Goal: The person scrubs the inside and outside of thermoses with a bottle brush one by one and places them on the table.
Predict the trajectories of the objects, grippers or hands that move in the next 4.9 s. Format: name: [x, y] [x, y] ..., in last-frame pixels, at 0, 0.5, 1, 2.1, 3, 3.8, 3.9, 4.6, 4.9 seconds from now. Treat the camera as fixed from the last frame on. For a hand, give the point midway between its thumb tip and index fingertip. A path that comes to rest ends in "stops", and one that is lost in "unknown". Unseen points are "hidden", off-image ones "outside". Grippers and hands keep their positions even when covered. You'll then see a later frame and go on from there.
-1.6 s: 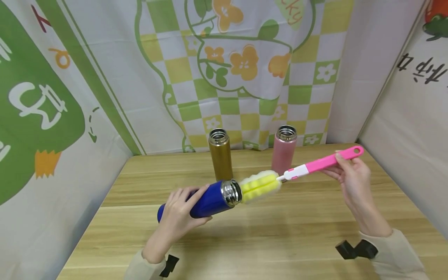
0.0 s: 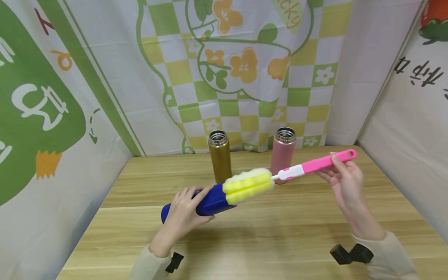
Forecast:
blue thermos: [205, 203] [202, 199] [205, 198] [210, 201] [219, 206] [220, 198] [220, 198] [216, 192] [216, 192]
bottle brush with pink handle and yellow sponge: [290, 173] [293, 180] [295, 181] [289, 177] [277, 169] [273, 175] [272, 178] [272, 194] [273, 201]
left hand: [208, 200] [206, 198] [204, 196] [205, 188] [206, 185] [203, 178] [203, 177] [198, 174] [196, 173]
right hand: [322, 156] [322, 159] [323, 161] [320, 164] [308, 164] [302, 167] [302, 169] [301, 176] [300, 179]

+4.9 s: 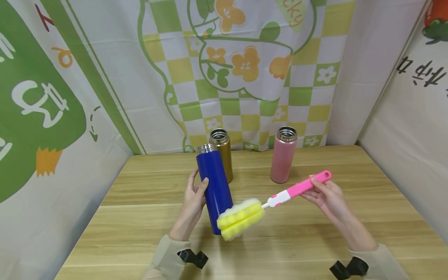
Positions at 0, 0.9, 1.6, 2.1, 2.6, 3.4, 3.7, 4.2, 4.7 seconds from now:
blue thermos: [216, 191] [222, 199] [224, 205] [224, 202] [221, 197] [220, 196] [220, 198] [219, 200] [219, 202]
bottle brush with pink handle and yellow sponge: [274, 201] [276, 186] [280, 165] [277, 174] [276, 189] [276, 204] [275, 203] [272, 203] [274, 199]
left hand: [197, 172] [202, 175] [206, 179] [203, 177] [199, 174] [198, 173] [198, 174] [203, 177] [204, 180]
right hand: [302, 178] [305, 172] [311, 162] [306, 167] [305, 175] [303, 180] stops

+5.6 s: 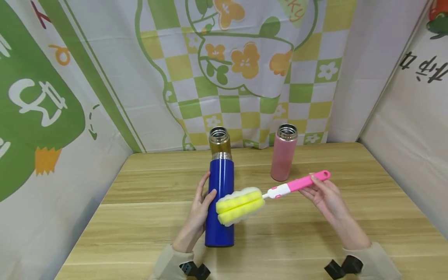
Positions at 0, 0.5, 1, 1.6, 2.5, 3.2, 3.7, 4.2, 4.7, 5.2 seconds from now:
bottle brush with pink handle and yellow sponge: [274, 192] [278, 173] [277, 169] [274, 186] [272, 199] [271, 184] [274, 168] [276, 162] [275, 177] [274, 194]
right hand: [302, 176] [308, 166] [307, 165] [301, 175] [299, 180] [300, 170] [303, 160] [306, 157] [304, 167] [302, 176]

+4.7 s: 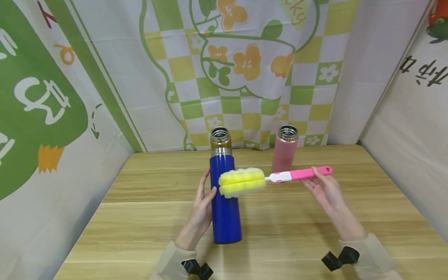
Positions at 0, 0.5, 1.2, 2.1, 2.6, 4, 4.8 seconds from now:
bottle brush with pink handle and yellow sponge: [276, 177] [274, 194] [276, 200] [287, 185] [288, 184] [279, 165] [278, 181]
left hand: [206, 178] [203, 176] [202, 176] [204, 181] [203, 183] [211, 187] [207, 181]
right hand: [305, 168] [303, 177] [303, 180] [317, 176] [317, 175] [308, 162] [308, 173]

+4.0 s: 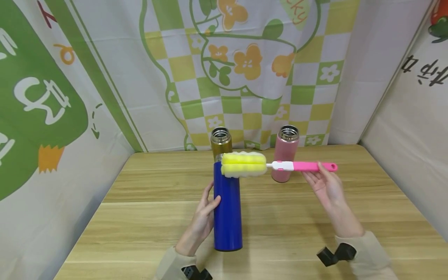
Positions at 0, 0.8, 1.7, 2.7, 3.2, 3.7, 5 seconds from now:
blue thermos: [227, 204] [226, 199] hidden [225, 200] [227, 203] [226, 202] [222, 196]
bottle brush with pink handle and yellow sponge: [279, 166] [279, 181] [279, 202] [277, 181] [280, 164] [279, 165] [276, 205]
right hand: [309, 163] [308, 173] [306, 183] [306, 171] [309, 160] [307, 161] [301, 181]

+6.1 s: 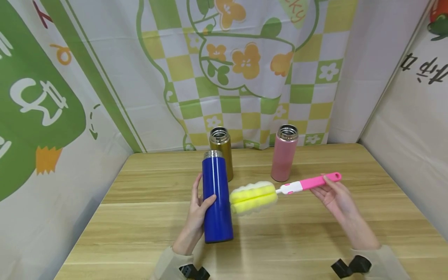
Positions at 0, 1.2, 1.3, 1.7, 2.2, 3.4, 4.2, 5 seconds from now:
bottle brush with pink handle and yellow sponge: [286, 189] [288, 184] [288, 184] [287, 182] [276, 164] [271, 185] [272, 198] [272, 172]
right hand: [314, 177] [316, 175] [316, 175] [316, 173] [304, 161] [298, 173] [298, 179] [299, 164]

